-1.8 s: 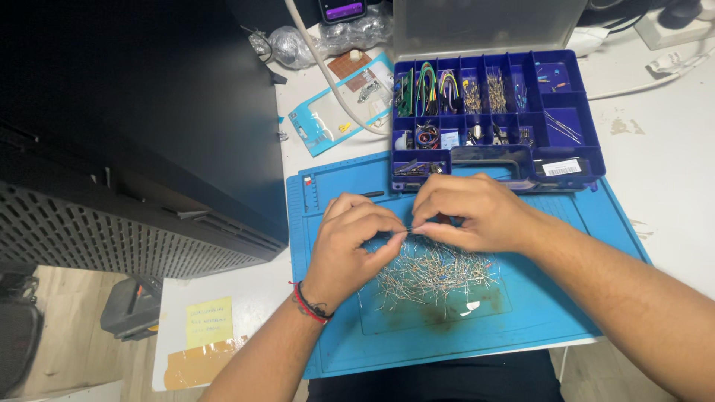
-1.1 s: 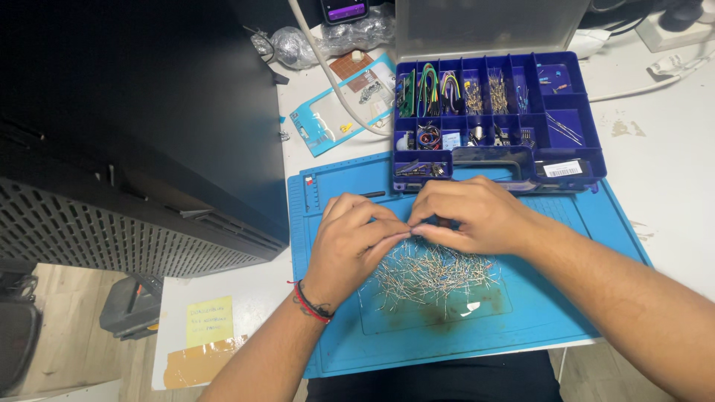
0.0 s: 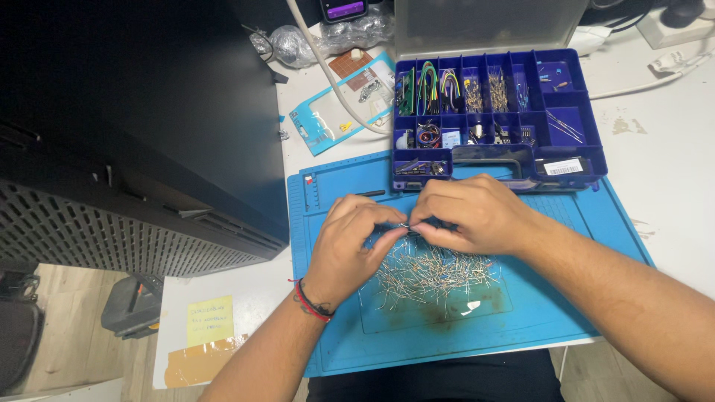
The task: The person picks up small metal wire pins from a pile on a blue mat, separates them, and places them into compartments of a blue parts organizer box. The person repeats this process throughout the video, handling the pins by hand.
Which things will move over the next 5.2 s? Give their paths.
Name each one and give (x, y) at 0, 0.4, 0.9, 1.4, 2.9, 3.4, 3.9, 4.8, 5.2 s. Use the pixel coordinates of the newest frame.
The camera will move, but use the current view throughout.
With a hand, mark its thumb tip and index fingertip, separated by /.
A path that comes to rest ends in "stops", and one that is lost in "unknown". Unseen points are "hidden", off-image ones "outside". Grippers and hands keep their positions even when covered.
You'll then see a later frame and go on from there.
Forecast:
small blue resistor with wire leads: (407, 227) (409, 229) (410, 227) (407, 225) (412, 204) hidden hidden hidden hidden
left hand: (403, 229)/(402, 219) (404, 228)/(404, 223) (404, 228)/(405, 225) (406, 229)/(400, 223) (391, 215)/(396, 213) (381, 207)/(382, 208) (377, 216)/(381, 209) (374, 219)/(372, 222) (394, 227)/(392, 226)
right hand: (414, 222)/(416, 221) (414, 223)/(417, 223) (414, 221)/(419, 221) (414, 218)/(420, 220) (426, 191)/(423, 194) (519, 77)/(535, 59) (555, 88)/(589, 98) (447, 179)/(451, 173) (411, 219)/(400, 205)

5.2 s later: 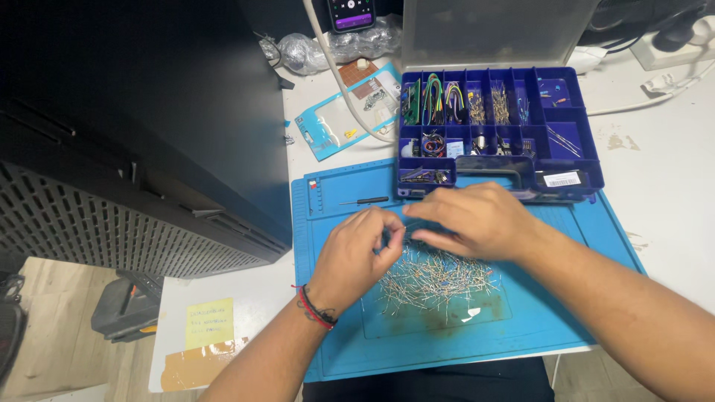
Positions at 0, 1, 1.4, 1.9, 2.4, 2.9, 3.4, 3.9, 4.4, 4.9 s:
small blue resistor with wire leads: (406, 227) (412, 224) (411, 227) (416, 231) (421, 235) (417, 235) (413, 233) (411, 234) (411, 230) (423, 212)
left hand: (399, 234)/(397, 234) (407, 231)/(411, 225) (402, 227)/(408, 225) (410, 235)/(415, 232) (415, 242)/(420, 238) (413, 238)/(419, 238) (408, 236)/(413, 234) (408, 238)/(410, 234) (404, 234)/(403, 232) (396, 222)/(395, 208)
right hand: (417, 227)/(406, 213) (413, 223)/(416, 224) (411, 225)/(415, 225) (418, 230)/(417, 228) (417, 235)/(423, 236) (415, 237)/(423, 240) (417, 230)/(416, 233) (415, 231)/(416, 234) (417, 230)/(420, 232) (432, 202)/(432, 210)

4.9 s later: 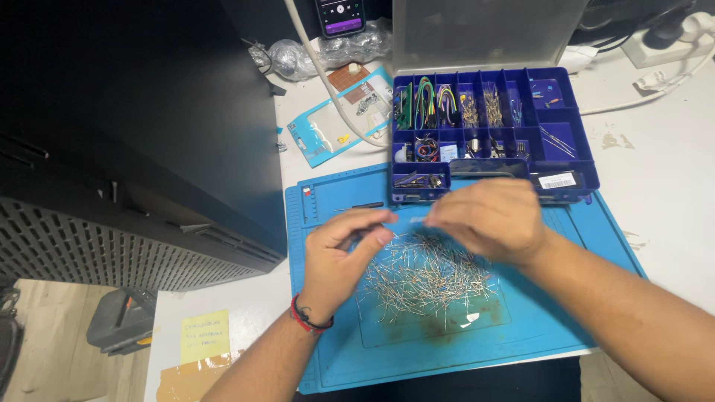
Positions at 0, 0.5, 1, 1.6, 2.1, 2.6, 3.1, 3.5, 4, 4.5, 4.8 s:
small blue resistor with wire leads: (418, 220) (514, 93) hidden hidden hidden hidden hidden hidden hidden hidden hidden
left hand: (391, 230)/(390, 215) (361, 213)/(375, 215) (355, 211)/(371, 214) (388, 257)/(392, 234) (397, 256)/(390, 252) (395, 237)/(385, 226) (400, 240)/(396, 217) (404, 240)/(403, 228) (396, 236)/(398, 234) (398, 239)/(398, 234) (397, 242)/(397, 236)
right hand: (428, 209)/(427, 217) (525, 92)/(531, 103) (483, 113)/(510, 80) (454, 187)/(442, 171) (430, 240)/(418, 226) (405, 253)/(413, 227) (409, 238)/(411, 237) (411, 235)/(411, 236) (412, 228)/(412, 231) (410, 233)/(406, 229) (408, 233)/(402, 232)

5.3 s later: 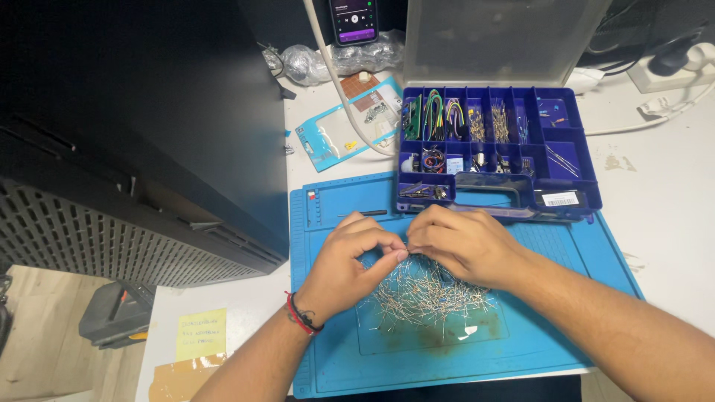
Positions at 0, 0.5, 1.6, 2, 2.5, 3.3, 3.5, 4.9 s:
small resistor with wire leads: (408, 251) (409, 249) (409, 252) (411, 254) (413, 249) (498, 118) hidden hidden
left hand: (402, 253)/(405, 250) (399, 249)/(403, 248) (406, 255)/(408, 252) (406, 254)/(411, 252) (405, 253)/(410, 248) (398, 243)/(396, 248) (396, 242)/(399, 239) (380, 251)/(374, 254)
right hand: (416, 241)/(410, 246) (420, 236)/(418, 243) (415, 248)/(409, 248) (417, 250)/(412, 252) (421, 242)/(415, 245) (508, 125)/(504, 121) (513, 128)/(498, 111) (435, 224)/(426, 222)

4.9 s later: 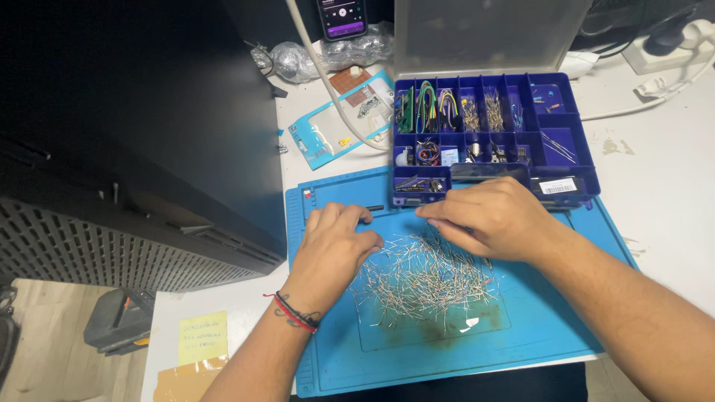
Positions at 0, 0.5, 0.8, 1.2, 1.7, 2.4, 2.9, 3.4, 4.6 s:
left hand: (376, 247)/(370, 249) (389, 246)/(384, 248) (395, 250)/(388, 254) (396, 254)/(389, 259) (404, 264)/(403, 247) (405, 254)/(406, 245) (407, 251)/(406, 247) (403, 247)/(405, 246) (398, 245)/(402, 245)
right hand: (428, 216)/(420, 215) (420, 239)/(415, 229) (410, 261)/(409, 246) (406, 253)/(415, 254) (411, 246)/(413, 251) (413, 239)/(408, 243) (413, 242)/(408, 243) (410, 247)/(406, 247) (415, 236)/(414, 240)

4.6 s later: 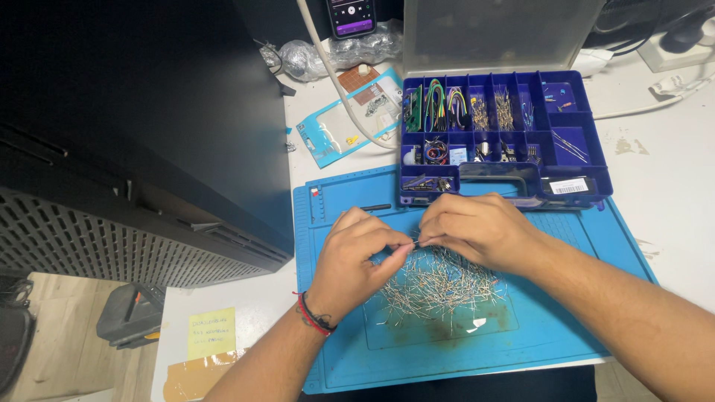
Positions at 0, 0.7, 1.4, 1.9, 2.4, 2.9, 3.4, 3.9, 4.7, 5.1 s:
small resistor with wire leads: (416, 242) (409, 233) (416, 243) (409, 243) (415, 245) (416, 243) (417, 239) (417, 242) (496, 100) hidden
left hand: (407, 244)/(410, 244) (403, 238)/(403, 236) (408, 243)/(407, 241) (406, 243)/(405, 237) (413, 250)/(409, 243) (411, 246)/(413, 245) (410, 242)/(412, 241) (409, 245)/(413, 242) (407, 241)/(405, 218) (405, 238)/(403, 223)
right hand: (424, 235)/(423, 239) (432, 226)/(428, 215) (425, 231)/(424, 237) (419, 248)/(418, 228) (421, 243)/(420, 243) (423, 238)/(422, 239) (425, 235)/(420, 233) (426, 232)/(420, 238) (525, 113)/(519, 94) (537, 125)/(527, 83)

